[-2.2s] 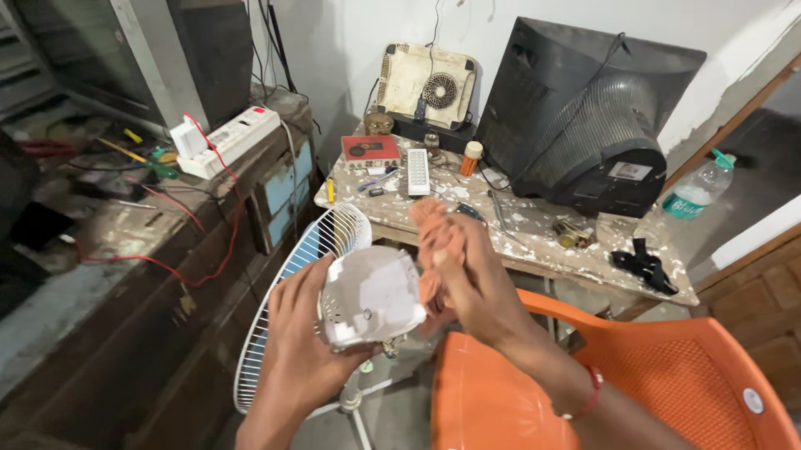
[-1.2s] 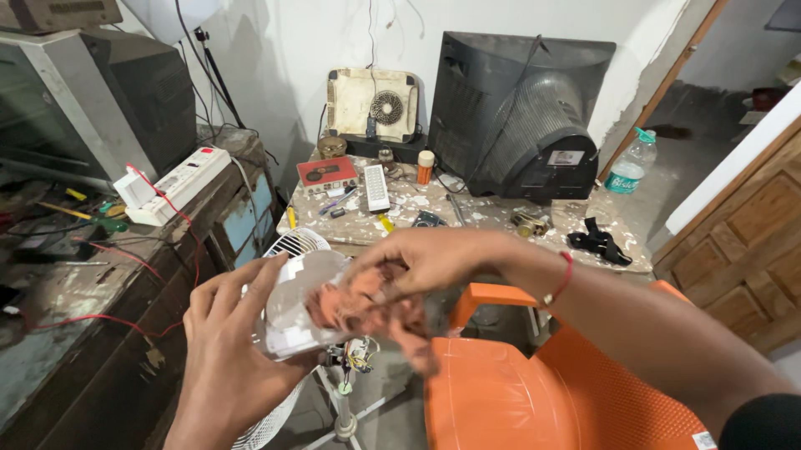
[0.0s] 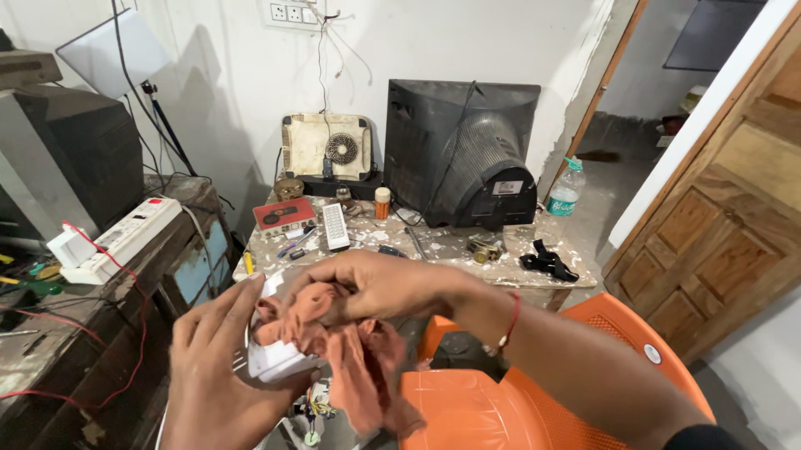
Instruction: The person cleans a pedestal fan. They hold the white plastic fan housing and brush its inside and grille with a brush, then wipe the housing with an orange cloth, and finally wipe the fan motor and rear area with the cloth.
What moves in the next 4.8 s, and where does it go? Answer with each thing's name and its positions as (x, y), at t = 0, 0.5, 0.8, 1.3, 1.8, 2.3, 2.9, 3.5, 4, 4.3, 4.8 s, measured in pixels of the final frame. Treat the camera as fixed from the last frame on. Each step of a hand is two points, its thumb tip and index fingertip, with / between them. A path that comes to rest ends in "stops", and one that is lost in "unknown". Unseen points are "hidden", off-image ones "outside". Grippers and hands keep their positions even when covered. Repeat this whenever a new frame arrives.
white plastic fan housing: (275, 340) (252, 318) (278, 300) (339, 289) (408, 261) (410, 234) (416, 237) stops
orange cloth: (348, 352) (316, 281) (343, 328) (427, 299) (459, 274) (438, 242) (415, 247) (299, 333) (276, 375) (279, 370) (276, 363)
white pedestal fan with blue blades: (294, 419) (294, 419) (294, 419) (294, 419) (294, 419) (294, 419) (294, 419) (241, 330) (208, 362) (234, 362) (244, 370)
left hand: (310, 375)/(249, 281) (284, 354)/(225, 270) (303, 342)/(245, 261) (374, 273)/(317, 235) (428, 225)/(397, 227) (423, 247)/(404, 243) (408, 244)/(397, 241) (295, 371)/(285, 379) (254, 384)/(270, 391) (258, 386)/(275, 395) (264, 387)/(275, 399)
right hand: (317, 326)/(283, 310) (335, 221)/(314, 210) (344, 317)/(322, 314) (419, 292)/(416, 276) (442, 240)/(436, 244) (426, 209)/(425, 217) (427, 230)/(410, 236) (302, 339)/(305, 315) (272, 369)/(276, 368) (271, 355)/(273, 356) (273, 365)/(280, 354)

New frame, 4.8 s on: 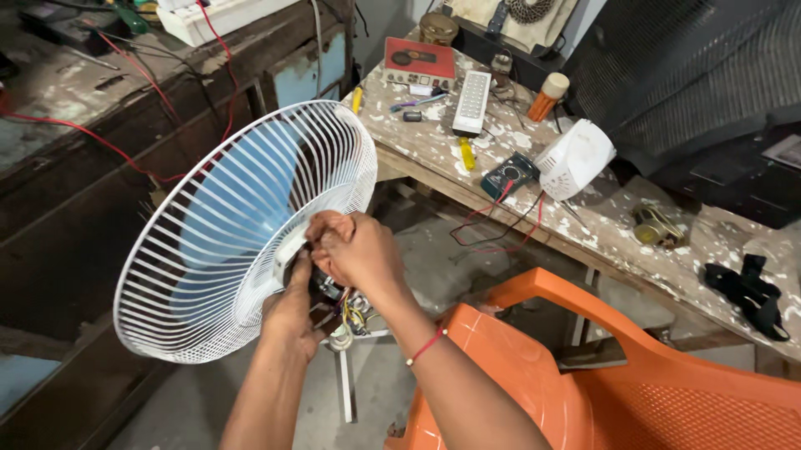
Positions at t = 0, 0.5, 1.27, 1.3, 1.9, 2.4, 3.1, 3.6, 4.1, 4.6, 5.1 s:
orange cloth: (329, 235) (326, 220) (326, 232) (320, 232) (311, 211) (323, 263) (310, 229) (270, 278) (279, 309) (308, 316) (336, 304)
white pedestal fan with blue blades: (257, 238) (261, 243) (282, 228) (282, 229) (269, 232) (270, 231) (276, 252) (266, 252) (282, 240) (292, 236) (288, 231)
left hand: (306, 255)/(316, 273) (303, 258)/(305, 273) (260, 241)/(230, 172) (261, 236)/(230, 159) (251, 248)/(219, 170) (242, 242)/(216, 163) (231, 260)/(184, 177) (193, 277)/(165, 206) (212, 260)/(187, 192) (230, 247)/(208, 179) (237, 230)/(222, 161)
right hand: (324, 237)/(340, 227) (323, 210)/(329, 213) (316, 251)/(315, 214) (313, 258)/(310, 215) (316, 240)/(316, 207) (275, 290)/(271, 244) (305, 243)/(310, 223) (267, 302)/(276, 271) (279, 318)/(286, 286) (321, 332)/(320, 299) (354, 260)/(327, 252)

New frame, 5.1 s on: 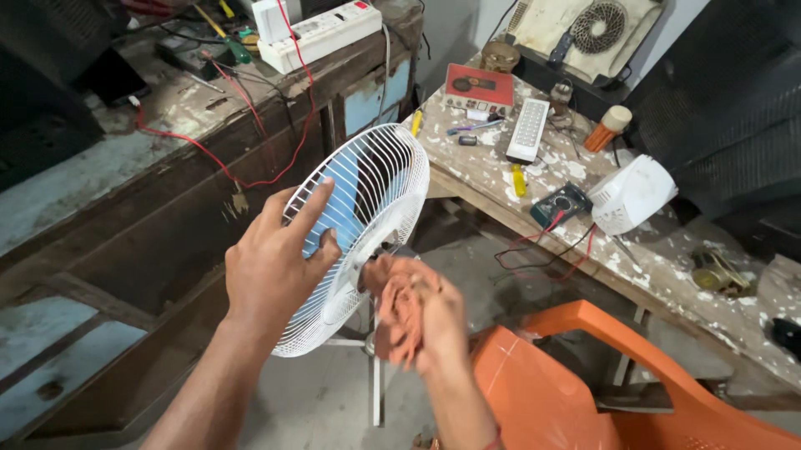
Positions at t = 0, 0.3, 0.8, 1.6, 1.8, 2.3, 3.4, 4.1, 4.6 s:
orange cloth: (398, 310) (347, 328) (324, 335) (357, 263) (363, 274) (366, 268) (411, 246) (410, 244) (411, 234)
white pedestal fan with blue blades: (350, 238) (363, 236) (335, 249) (325, 256) (328, 256) (333, 248) (348, 233) (352, 233) (365, 222)
left hand: (331, 240)/(329, 185) (336, 241)/(334, 187) (302, 259)/(294, 206) (310, 262)/(290, 202) (311, 262)/(291, 202) (314, 257)/(297, 197) (327, 245)/(314, 188) (330, 246)/(315, 187) (344, 236)/(335, 176)
right hand: (417, 273)/(393, 264) (357, 301)/(356, 291) (339, 291)/(323, 296) (361, 272)/(360, 242) (366, 258)/(367, 238) (366, 281)/(370, 269) (405, 251)/(398, 240) (390, 237)/(384, 238) (400, 232)/(399, 225)

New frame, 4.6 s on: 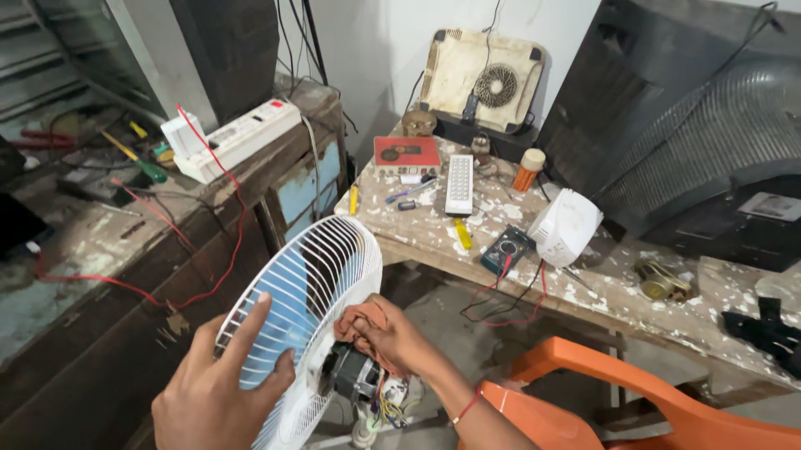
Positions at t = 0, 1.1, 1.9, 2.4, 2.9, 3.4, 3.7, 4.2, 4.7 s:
orange cloth: (363, 325) (364, 328) hidden hidden hidden (375, 389) outside outside (284, 395)
white pedestal fan with blue blades: (307, 335) (315, 337) (284, 352) (278, 359) (312, 352) (324, 367) (316, 389) (252, 402) (241, 359)
left hand: (288, 355)/(265, 296) (295, 353)/(269, 300) (311, 335)/(276, 273) (294, 349)/(267, 287) (313, 347)/(277, 289) (315, 352)/(274, 297) (314, 355)/(267, 304) (259, 356)/(209, 303) (250, 300)/(212, 253)
right hand: (351, 325)/(348, 318) (359, 343)/(368, 323) (361, 355)/(360, 329) (336, 362)/(341, 349) (360, 347)/(355, 333) (339, 428)/(339, 425) outside outside/(314, 428) (287, 396)/(298, 351)

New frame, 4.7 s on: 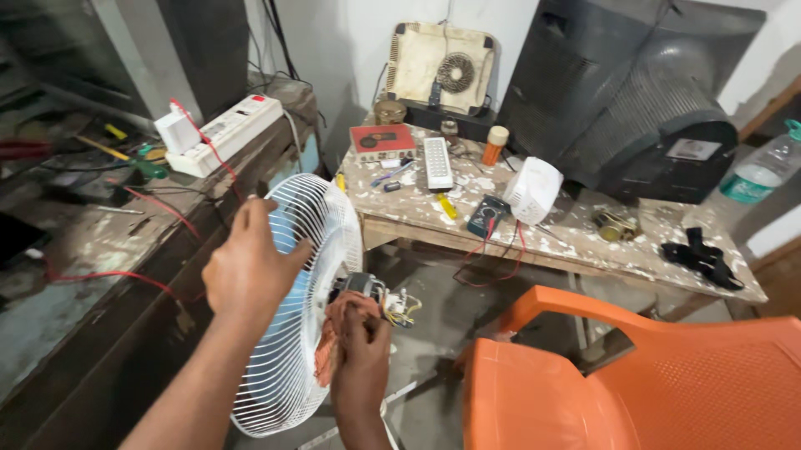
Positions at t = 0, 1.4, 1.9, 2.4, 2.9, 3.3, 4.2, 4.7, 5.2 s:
orange cloth: (343, 328) (406, 298) (406, 310) (403, 323) (424, 324) (424, 310) (441, 335) (421, 330) (425, 324)
white pedestal fan with blue blades: (307, 297) (372, 266) (383, 278) (361, 300) (363, 294) (356, 290) (355, 289) (353, 287) (359, 295)
left hand: (308, 247)/(269, 210) (380, 244)/(355, 199) (384, 255)/(372, 217) (397, 366)/(392, 347) (410, 331)/(380, 330) (396, 316)/(383, 321) (393, 322)/(380, 328) (388, 320)/(380, 323) (402, 321)/(391, 329)
right hand: (344, 330)/(351, 289) (402, 254)/(410, 248) (400, 266)/(412, 262) (401, 278)/(416, 277) (418, 304)/(403, 301) (421, 293)/(413, 284) (441, 330)/(435, 314) (429, 338)/(412, 324) (418, 291)/(419, 279)

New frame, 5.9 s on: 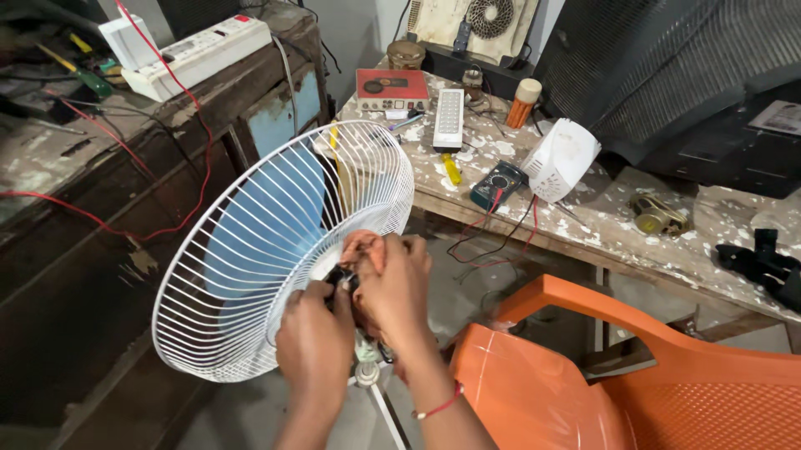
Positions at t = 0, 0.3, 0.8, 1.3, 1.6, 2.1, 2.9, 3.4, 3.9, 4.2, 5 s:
orange cloth: (362, 256) (381, 284) (381, 294) (388, 306) (404, 329) (450, 312) (408, 315) (421, 316) (397, 308) (391, 294) (395, 300)
white pedestal fan with blue blades: (288, 252) (277, 258) (275, 256) (278, 254) (292, 251) (283, 247) (274, 261) (284, 256) (289, 249) stops
right hand: (364, 262)/(378, 248) (375, 244)/(377, 249) (368, 245)/(362, 252) (385, 306)/(378, 275) (416, 343)/(397, 321) (460, 299)/(455, 288) (392, 309)/(392, 297) (420, 288)/(410, 298) (382, 269)/(375, 257) (388, 276)/(385, 270) (383, 270)/(374, 258)

